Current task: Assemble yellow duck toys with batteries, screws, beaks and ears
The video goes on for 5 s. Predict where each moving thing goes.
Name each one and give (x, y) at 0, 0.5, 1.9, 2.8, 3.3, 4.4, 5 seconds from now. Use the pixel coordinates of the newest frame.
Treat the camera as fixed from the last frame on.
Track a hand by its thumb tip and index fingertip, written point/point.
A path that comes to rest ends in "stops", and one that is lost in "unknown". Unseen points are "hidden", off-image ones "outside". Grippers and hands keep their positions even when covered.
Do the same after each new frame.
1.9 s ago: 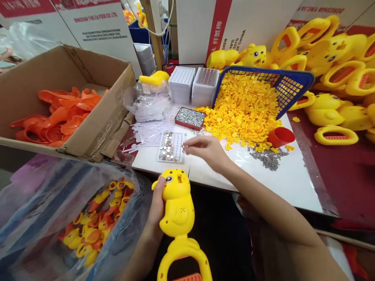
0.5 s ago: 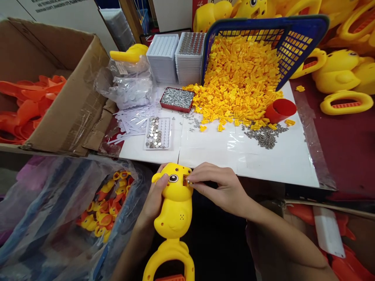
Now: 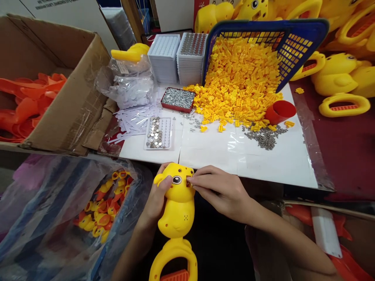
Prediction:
yellow duck toy with loop handle: (176, 222) (181, 222) (214, 183) (210, 170) (211, 178) stops
small yellow battery cover: hidden hidden hidden hidden (223, 149) (215, 151) (215, 151)
left hand: (170, 175)/(173, 165) (174, 178)/(175, 169) (197, 155)/(194, 163) (214, 151)/(205, 130) (211, 165)/(211, 143) (209, 165)/(212, 150) (209, 166)/(212, 149)
right hand: (198, 187)/(187, 184) (197, 189)/(187, 190) (222, 157)/(217, 143) (233, 137)/(224, 135) (228, 155)/(221, 151) unknown

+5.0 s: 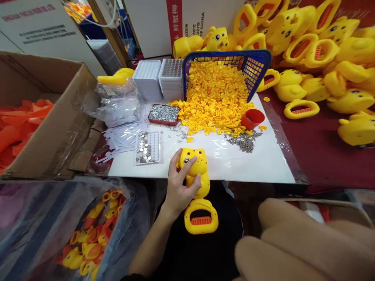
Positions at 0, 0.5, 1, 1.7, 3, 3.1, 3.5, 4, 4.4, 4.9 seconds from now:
yellow duck toy with loop handle: (199, 187) (198, 188) (206, 190) (205, 190) (207, 188) (209, 187) (228, 190) stops
electric screwdriver: outside outside outside outside outside outside outside hidden outside (362, 136)
small yellow battery cover: (199, 159) (198, 157) (210, 162) (208, 163) hidden hidden hidden hidden hidden hidden
left hand: (195, 174)/(195, 158) (191, 173)/(196, 159) (204, 172)/(212, 165) (201, 171)/(208, 166) (211, 160)/(212, 160) (215, 160)/(214, 161) (233, 166)/(234, 168) (232, 166)/(236, 167) (233, 167)/(236, 159) (239, 175)/(238, 158)

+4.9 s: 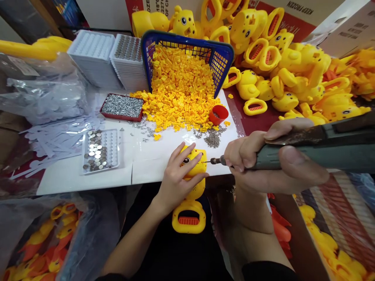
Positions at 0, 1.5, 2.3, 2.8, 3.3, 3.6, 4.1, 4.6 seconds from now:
yellow duck toy with loop handle: (193, 190) (193, 191) (194, 192) (194, 192) (198, 195) (187, 197) (181, 197) (176, 210)
electric screwdriver: hidden hidden outside (320, 122) stops
orange lower beak piece: hidden hidden hidden hidden hidden (218, 177) (196, 170) (202, 189)
left hand: (205, 173)/(204, 156) (205, 170)/(204, 159) (203, 165)/(201, 148) (209, 178)/(193, 148) (211, 189)/(199, 160) (195, 195)/(185, 167) (189, 195)/(181, 173) (192, 202)/(179, 170)
right hand: (289, 149)/(281, 148) (250, 174)/(247, 159) (341, 141)/(370, 133) unknown

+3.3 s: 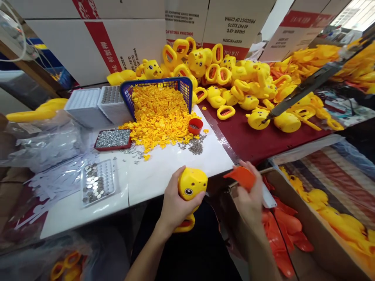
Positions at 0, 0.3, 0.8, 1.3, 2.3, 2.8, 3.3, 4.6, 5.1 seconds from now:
yellow duck toy with loop handle: (189, 199) (177, 202) (172, 204) (171, 218) (166, 223) (159, 221) (149, 224) (165, 200) (167, 190)
orange lower beak piece: hidden (196, 177) (179, 176) (189, 191) (184, 185) (176, 185) (179, 193) (177, 153) (179, 150)
left hand: (199, 191)/(184, 168) (185, 200)/(170, 176) (180, 201)/(167, 182) (183, 207)/(169, 181) (177, 205)/(164, 183) (170, 204)/(158, 183) (172, 220)/(159, 218) unknown

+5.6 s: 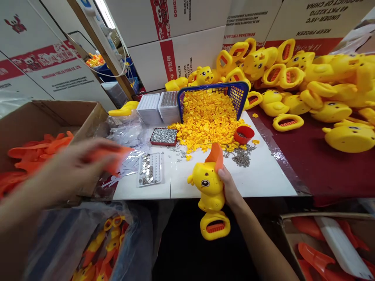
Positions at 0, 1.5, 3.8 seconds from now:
yellow duck toy with loop handle: (212, 201) (214, 207) (204, 172)
orange lower beak piece: (216, 156) (207, 163) (238, 157)
orange upper beak piece: (110, 157) (190, 173) (247, 173)
left hand: (143, 163)/(144, 153) (203, 175)/(193, 179) (179, 156)/(181, 154)
right hand: (217, 168)/(207, 163) (206, 172)/(198, 168) (369, 124)/(374, 127)

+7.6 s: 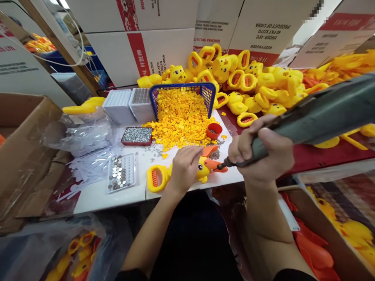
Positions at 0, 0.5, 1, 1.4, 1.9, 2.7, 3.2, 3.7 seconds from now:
electric screwdriver: (305, 123) (268, 115) (258, 123) (259, 124) (253, 125) (242, 126) (235, 127) (242, 123)
left hand: (201, 154)/(207, 152) (203, 156)/(209, 153) (203, 155)/(208, 155) (202, 156)/(208, 157) (202, 155)/(207, 157) (202, 153)/(207, 156) (201, 155)/(207, 158) (201, 158)/(204, 165)
right hand: (262, 126)/(261, 134) (228, 123)/(234, 127) (229, 122)/(233, 128) (225, 127)/(230, 132) (225, 127)/(230, 133) (216, 127)/(221, 132) (204, 127)/(214, 132) (207, 136)/(214, 137)

